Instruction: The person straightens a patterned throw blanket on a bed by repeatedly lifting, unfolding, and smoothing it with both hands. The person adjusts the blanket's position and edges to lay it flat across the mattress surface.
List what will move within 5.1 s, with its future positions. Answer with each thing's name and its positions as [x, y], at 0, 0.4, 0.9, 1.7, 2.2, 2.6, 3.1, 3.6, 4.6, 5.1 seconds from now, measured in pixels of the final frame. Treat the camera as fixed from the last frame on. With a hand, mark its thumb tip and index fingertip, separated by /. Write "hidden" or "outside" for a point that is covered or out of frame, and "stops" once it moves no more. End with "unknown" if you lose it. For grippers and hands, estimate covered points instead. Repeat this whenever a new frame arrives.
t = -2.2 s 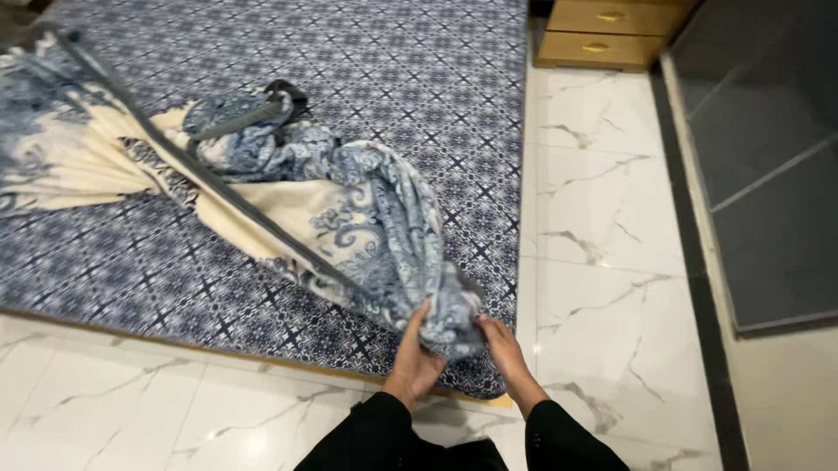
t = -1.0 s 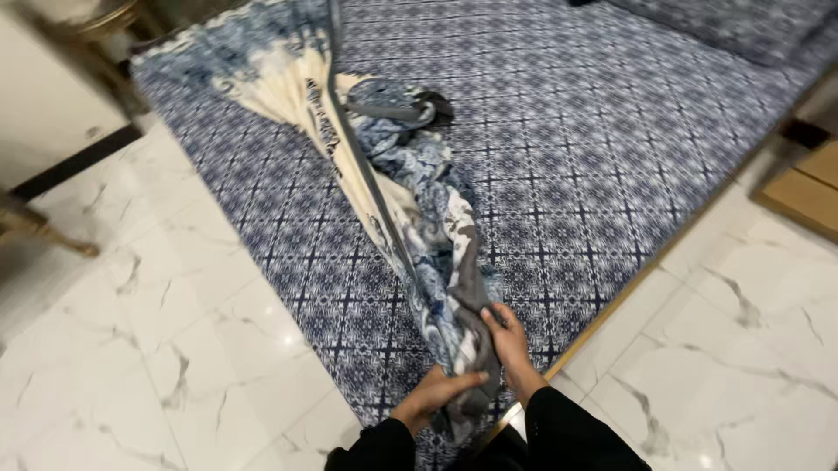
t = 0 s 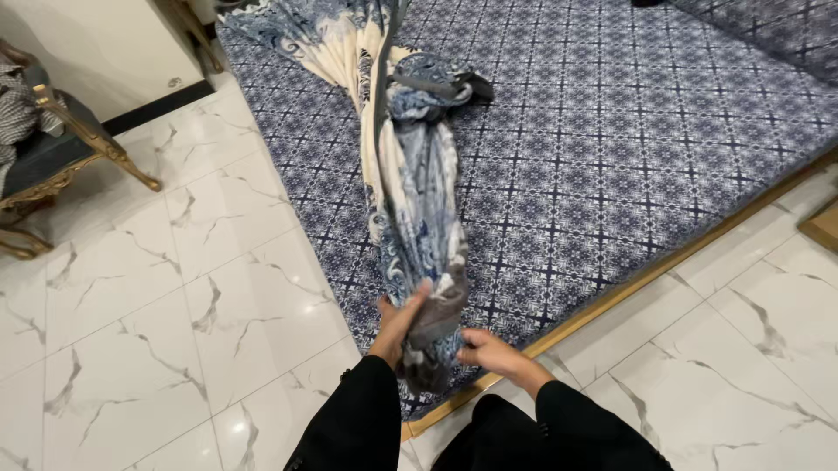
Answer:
blue and cream patterned blanket: [409, 157] [427, 154] [416, 139] [414, 126] [421, 143] [416, 147] [413, 140] [440, 142] [451, 136] [451, 143]
left hand: [425, 290]/[383, 297] [443, 336]/[431, 336] [440, 331]/[419, 334] [455, 273]/[436, 275] [486, 319]/[473, 317] [463, 318]/[453, 315] [450, 291]/[443, 302] [515, 309]/[488, 294] [541, 287]/[520, 285] [513, 279]/[497, 276]
right hand: [456, 353]/[447, 347] [487, 270]/[473, 287] [491, 214]/[486, 227] [473, 289]/[462, 283] [483, 255]/[486, 258] [475, 268]/[471, 270] [460, 339]/[461, 330] [496, 243]/[490, 253] [516, 227]/[512, 233] [520, 317]/[514, 307]

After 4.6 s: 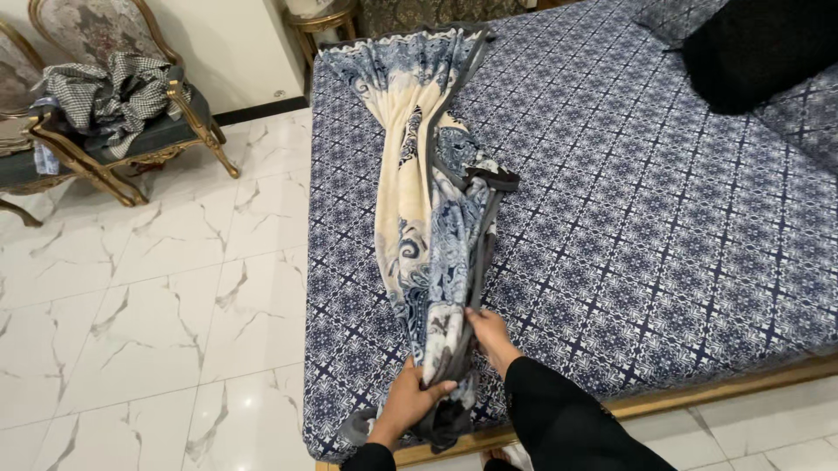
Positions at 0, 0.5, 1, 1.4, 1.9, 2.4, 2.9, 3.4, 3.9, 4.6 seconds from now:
blue and cream patterned blanket: [422, 203] [407, 212] [408, 209] [414, 190] [403, 180] [392, 181] [404, 200] [419, 193] [442, 197] [450, 204]
left hand: [453, 383]/[441, 372] [430, 364]/[422, 355] [454, 386]/[446, 373] [479, 323]/[469, 326] [479, 315]/[463, 320] [468, 323]/[450, 327] [455, 360]/[417, 335] [434, 359]/[414, 355] [506, 367]/[505, 350] [543, 339]/[519, 335]
right hand: [469, 309]/[469, 313] [420, 407]/[421, 395] [467, 333]/[470, 345] [482, 320]/[486, 318] [476, 284]/[479, 285] [454, 231]/[453, 225] [519, 348]/[517, 343] [513, 338]/[517, 338] [629, 352]/[609, 345] [629, 348]/[630, 342]

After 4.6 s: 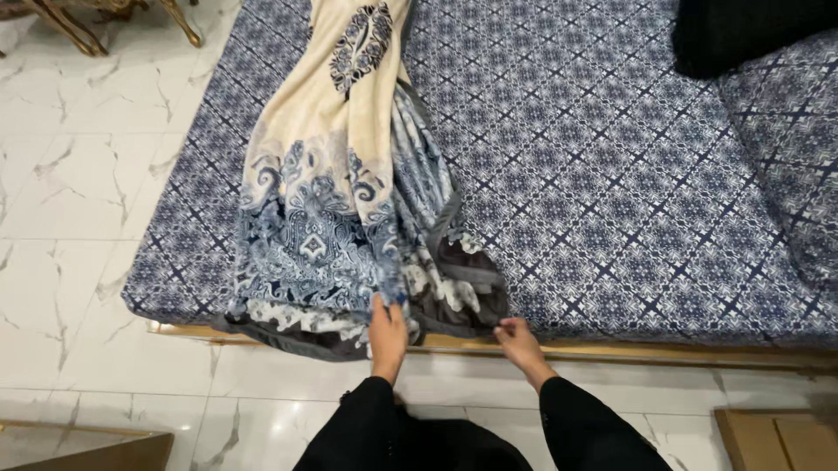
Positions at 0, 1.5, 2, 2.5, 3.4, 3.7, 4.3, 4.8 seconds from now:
blue and cream patterned blanket: [340, 137] [343, 128] [372, 123] [352, 125] [379, 126] [381, 119] [376, 116] [382, 119]
left hand: [395, 303]/[379, 293] [421, 306]/[409, 300] [475, 278]/[462, 275] [444, 306]/[430, 302] [497, 284]/[489, 275] [534, 265]/[532, 245] [521, 293]/[513, 267] [465, 293]/[464, 305]
right hand: [497, 326]/[505, 320] [496, 292]/[510, 282] [518, 312]/[509, 310] [487, 296]/[482, 294] [539, 296]/[545, 271] [538, 283]/[541, 253] [533, 262]/[531, 256] [634, 251]/[623, 240]

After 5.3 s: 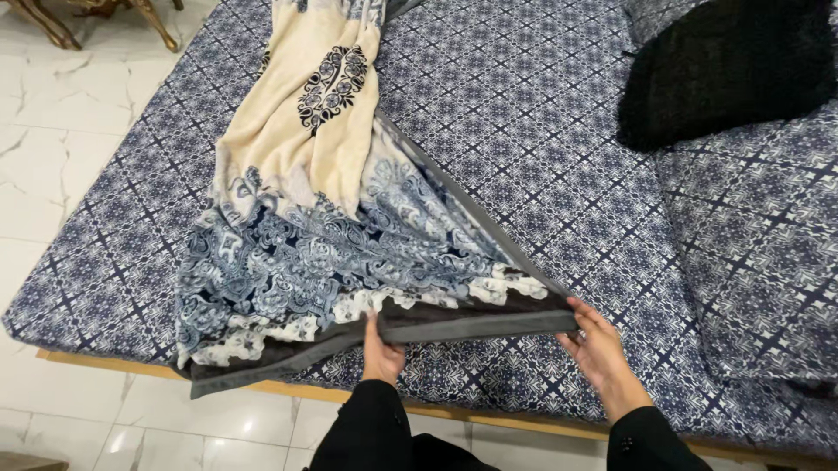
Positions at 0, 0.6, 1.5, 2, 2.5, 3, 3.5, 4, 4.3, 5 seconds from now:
blue and cream patterned blanket: [321, 157] [317, 162] [333, 170] [305, 169] [321, 172] [330, 165] [310, 161] [296, 164] [309, 168] [288, 171]
left hand: [371, 312]/[381, 314] [279, 352]/[292, 350] [350, 360]/[355, 371] [291, 349]/[314, 343] [258, 341]/[276, 328] [294, 321]/[339, 313] [295, 309]/[319, 300] [188, 320]/[208, 312] [171, 342]/[184, 336] [274, 322]/[277, 322]
right hand: [580, 316]/[569, 304] [562, 318]/[551, 312] [361, 360]/[360, 378] [377, 355]/[374, 357] [425, 344]/[425, 354] [428, 347]/[430, 355] [422, 344]/[423, 355] [407, 354]/[402, 361] [378, 366]/[379, 370] [295, 339]/[299, 311]

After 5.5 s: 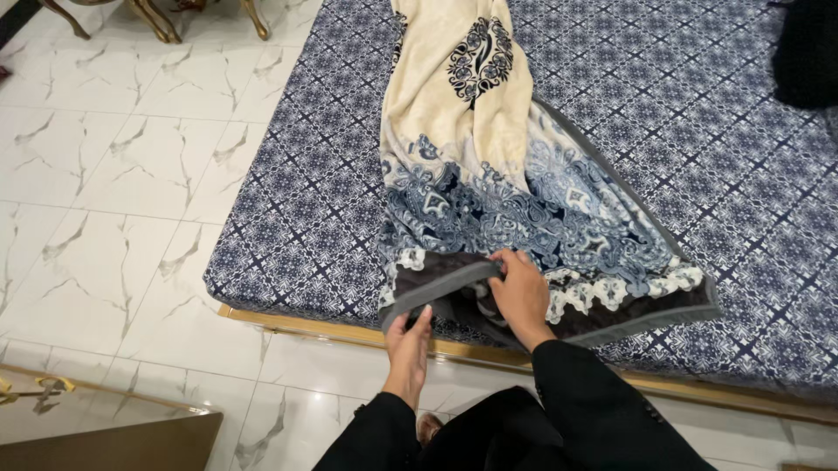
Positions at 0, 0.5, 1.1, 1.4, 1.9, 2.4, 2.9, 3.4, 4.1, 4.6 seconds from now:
blue and cream patterned blanket: [471, 137] [482, 155] [499, 166] [481, 156] [429, 148] [422, 144] [414, 159] [396, 157] [386, 184] [415, 191]
left hand: [427, 310]/[421, 304] [427, 324]/[411, 307] [433, 329]/[425, 314] [424, 320]/[418, 308] [370, 319]/[366, 303] [313, 294]/[304, 287] [192, 283]/[182, 259] [200, 302]/[209, 275] [165, 332]/[161, 298] [281, 347]/[280, 316]
right hand: [496, 282]/[498, 263] [470, 323]/[470, 298] [458, 346]/[463, 311] [466, 320]/[463, 301] [466, 314]/[465, 287] [479, 305]/[473, 284] [446, 355]/[438, 326] [442, 341]/[427, 313] [379, 371]/[367, 345] [415, 411]/[424, 386]

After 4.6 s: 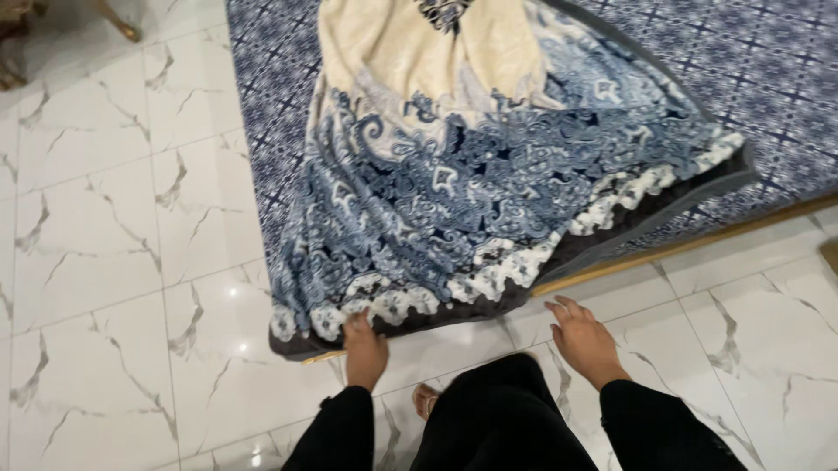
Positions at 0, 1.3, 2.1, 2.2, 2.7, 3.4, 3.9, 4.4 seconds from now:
blue and cream patterned blanket: [452, 124] [478, 54] [457, 30] [449, 31] [441, 21] outside [490, 17] [461, 37]
left hand: [381, 336]/[365, 307] [596, 174]/[593, 154] [619, 109]/[612, 94] [620, 122]/[615, 99] [610, 135]/[603, 121] [635, 73]/[618, 67] [672, 83]/[663, 66] [632, 140]/[617, 127]
right hand: [553, 329]/[549, 304] [709, 178]/[707, 169] [644, 153]/[639, 155] [631, 154]/[625, 161] [616, 115]/[613, 118] [629, 82]/[616, 85] [575, 62]/[568, 73] [619, 43]/[614, 56]

